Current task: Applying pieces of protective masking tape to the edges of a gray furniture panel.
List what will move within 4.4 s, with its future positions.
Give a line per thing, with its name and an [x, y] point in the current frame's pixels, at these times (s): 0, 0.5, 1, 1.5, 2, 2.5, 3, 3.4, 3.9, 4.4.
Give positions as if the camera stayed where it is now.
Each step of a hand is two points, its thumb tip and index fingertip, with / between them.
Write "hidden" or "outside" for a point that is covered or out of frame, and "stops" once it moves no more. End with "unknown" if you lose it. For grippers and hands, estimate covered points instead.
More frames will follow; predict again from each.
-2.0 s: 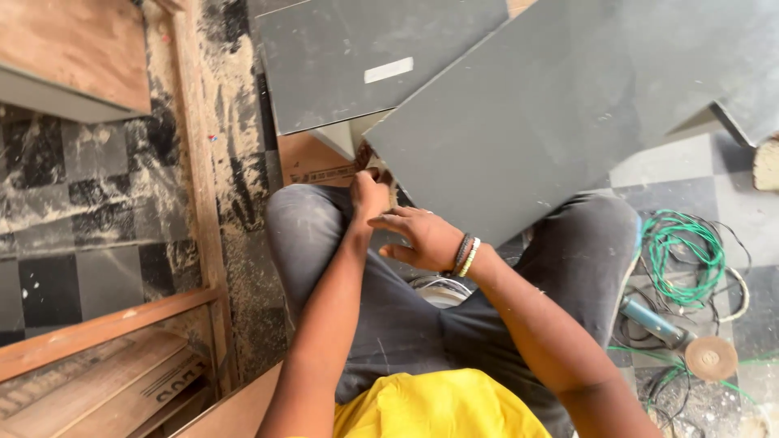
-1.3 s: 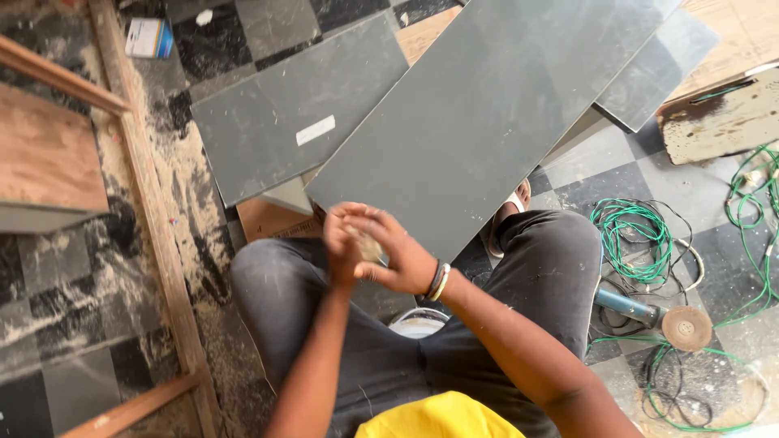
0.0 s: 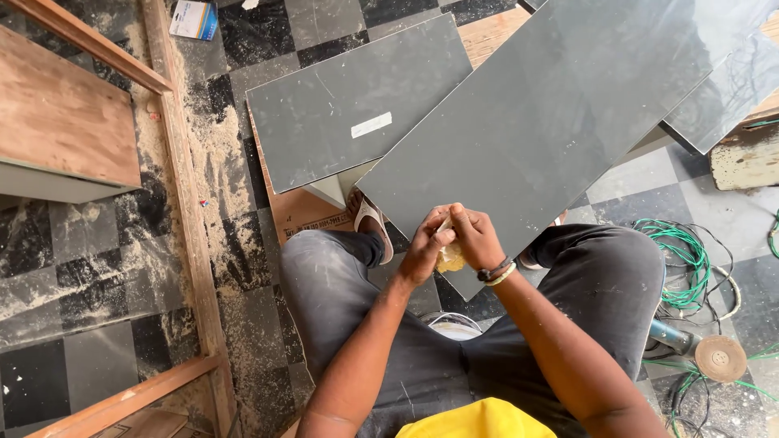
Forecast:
crumpled ball of masking tape: [449, 253] [416, 248] [445, 228] [420, 224] [409, 236] [453, 210] [418, 241] [443, 227] [419, 225] [424, 207]
left hand: [449, 230]/[459, 211] [381, 204]/[410, 200] [466, 253]/[440, 195] [403, 202]/[413, 206] [376, 201]/[408, 199] [433, 234]/[449, 194] [392, 205]/[418, 195] [463, 242]/[457, 208] [404, 204]/[423, 210] [388, 205]/[426, 184]
right hand: [455, 206]/[438, 222] [411, 255]/[403, 224] [468, 213]/[442, 201] [436, 225]/[433, 191] [398, 253]/[402, 207] [457, 199]/[445, 189] [431, 221]/[412, 220] [469, 192]/[459, 184] [417, 224]/[410, 200] [417, 218]/[426, 184]

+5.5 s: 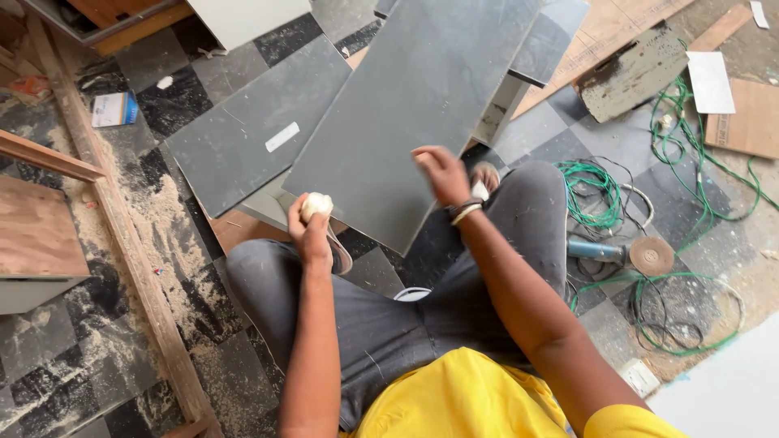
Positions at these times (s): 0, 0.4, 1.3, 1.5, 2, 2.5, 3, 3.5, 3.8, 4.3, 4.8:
crumpled ball of masking tape: [316, 207] [371, 219] [331, 245] [325, 249] [299, 186] outside outside outside outside outside outside
long glossy gray panel: [420, 103] [420, 103] [420, 103] [440, 79] outside outside outside outside outside outside outside
left hand: [321, 210]/[310, 193] [368, 217]/[362, 206] [325, 222]/[330, 233] [329, 227]/[328, 235] [316, 168]/[310, 165] outside outside outside outside outside outside
right hand: [421, 157]/[417, 152] [394, 203]/[386, 186] [467, 201]/[470, 194] [452, 216]/[442, 218] [475, 148]/[455, 171] [577, 4]/[544, 25] [571, 2]/[544, 27] outside outside outside outside

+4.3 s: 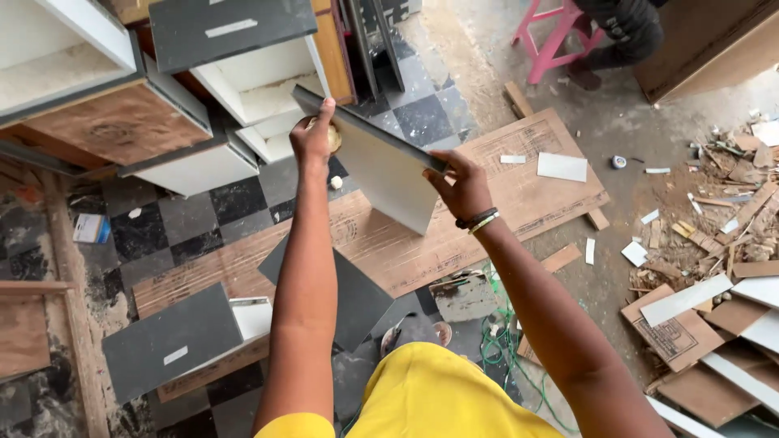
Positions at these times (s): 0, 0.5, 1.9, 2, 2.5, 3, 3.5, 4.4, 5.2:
crumpled ball of masking tape: [327, 137] [326, 127] [399, 309] [423, 295] [446, 299] hidden hidden [287, 16] [270, 49]
long glossy gray panel: [383, 164] [392, 121] [287, 119] [303, 181] [321, 225] [303, 221] [272, 22] outside outside
left hand: [328, 99]/[328, 112] [327, 91]/[325, 108] [402, 291]/[382, 294] [423, 274]/[394, 294] [434, 277]/[418, 290] [420, 261]/[408, 273] [393, 158]/[380, 168] outside [260, 31]/[262, 44]
right hand: [425, 173]/[430, 153] [421, 164]/[424, 146] [359, 226]/[313, 202] [360, 237]/[314, 219] [280, 181]/[274, 214] [268, 215]/[284, 240] [283, 37]/[287, 72] outside outside

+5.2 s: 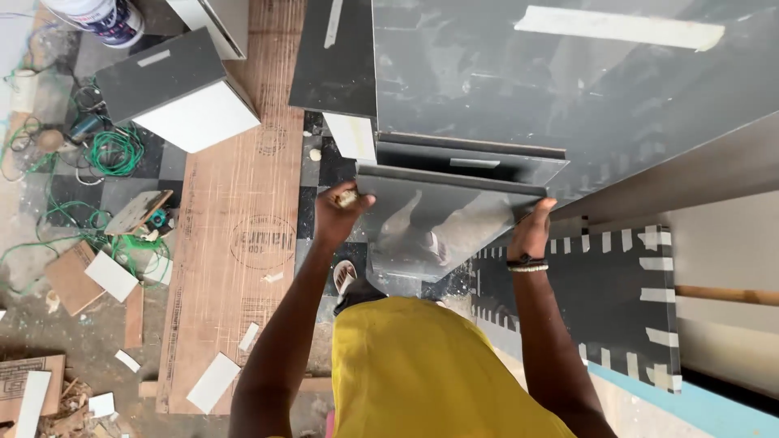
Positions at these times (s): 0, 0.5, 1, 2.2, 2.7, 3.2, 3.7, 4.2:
crumpled ball of masking tape: [347, 198] [356, 208] [350, 222] [399, 199] [390, 227] [400, 291] [427, 312] [450, 285]
long glossy gray panel: [438, 225] [447, 226] [440, 238] [404, 226] stops
dark gray panel with taped edges: [590, 298] [590, 298] [590, 298] [590, 298] [590, 298] [630, 314] [577, 287] [596, 246]
left hand: [373, 201]/[365, 192] [383, 211]/[378, 201] [377, 225]/[373, 214] [426, 202]/[411, 157] [414, 227]/[396, 187] [418, 298]/[419, 280] [445, 327]/[448, 307] [470, 302]/[471, 269]
right hand: [554, 204]/[541, 193] [571, 198]/[551, 190] [562, 212]/[546, 204] [515, 225]/[509, 226] [579, 243]/[574, 245] [657, 306]/[662, 302] [588, 285]/[620, 276] [548, 275]/[576, 250]

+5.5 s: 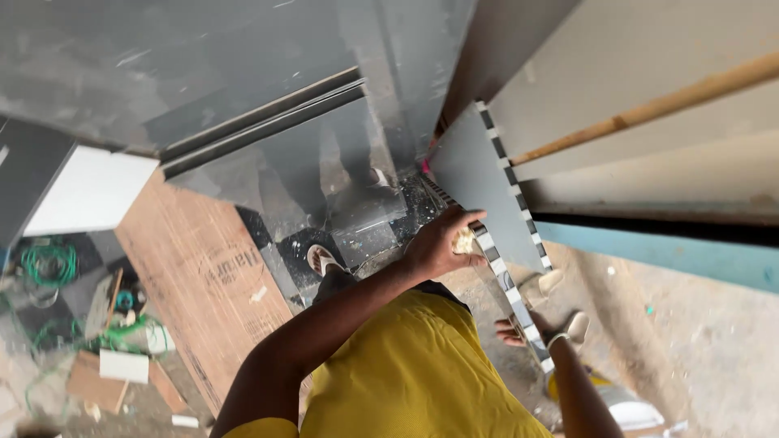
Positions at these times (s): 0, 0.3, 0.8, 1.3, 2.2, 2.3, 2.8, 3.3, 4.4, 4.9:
crumpled ball of masking tape: [464, 241] [457, 242] [448, 243] [418, 247] [294, 174] [266, 164] [209, 135] [151, 97] outside outside
dark gray panel with taped edges: [493, 268] [486, 282] [478, 274] [473, 317] [404, 202] [372, 178] [325, 137] [284, 122] [282, 3] outside
left hand: [487, 263]/[482, 213] [482, 263]/[475, 231] [460, 269]/[475, 235] [437, 274]/[445, 240] [325, 178]/[310, 147] [299, 164]/[278, 134] [240, 127]/[213, 102] [185, 100]/[168, 70] outside outside
right hand: [512, 309]/[498, 319] [497, 294]/[485, 305] [481, 290]/[472, 300] [482, 302]/[467, 322] [450, 209]/[456, 215] [430, 183]/[436, 190] [392, 150]/[401, 158] [357, 152]/[359, 158] [386, 95]/[369, 113] unknown

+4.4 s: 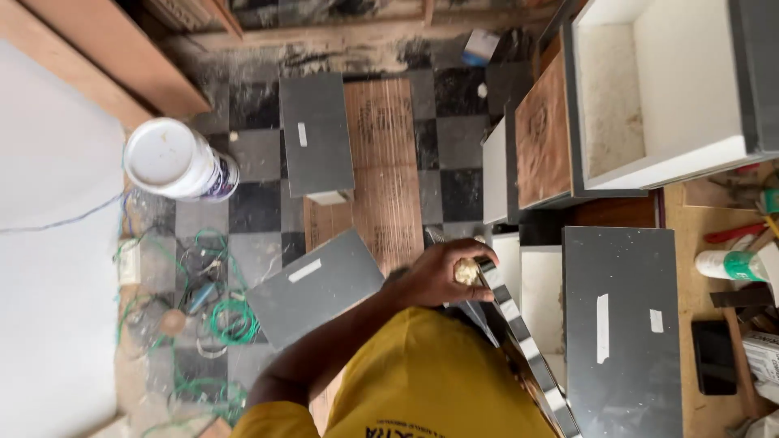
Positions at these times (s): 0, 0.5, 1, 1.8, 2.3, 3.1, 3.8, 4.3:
crumpled ball of masking tape: [466, 271] [462, 178] [366, 65] outside outside outside [197, 6] [198, 11]
dark gray panel with taped edges: [511, 328] [515, 220] [386, 75] [450, 12] outside outside [216, 17] [215, 13]
left hand: [491, 297]/[495, 259] [490, 204]/[490, 173] [388, 82]/[390, 51] outside outside outside outside/[188, 15] outside/[189, 16]

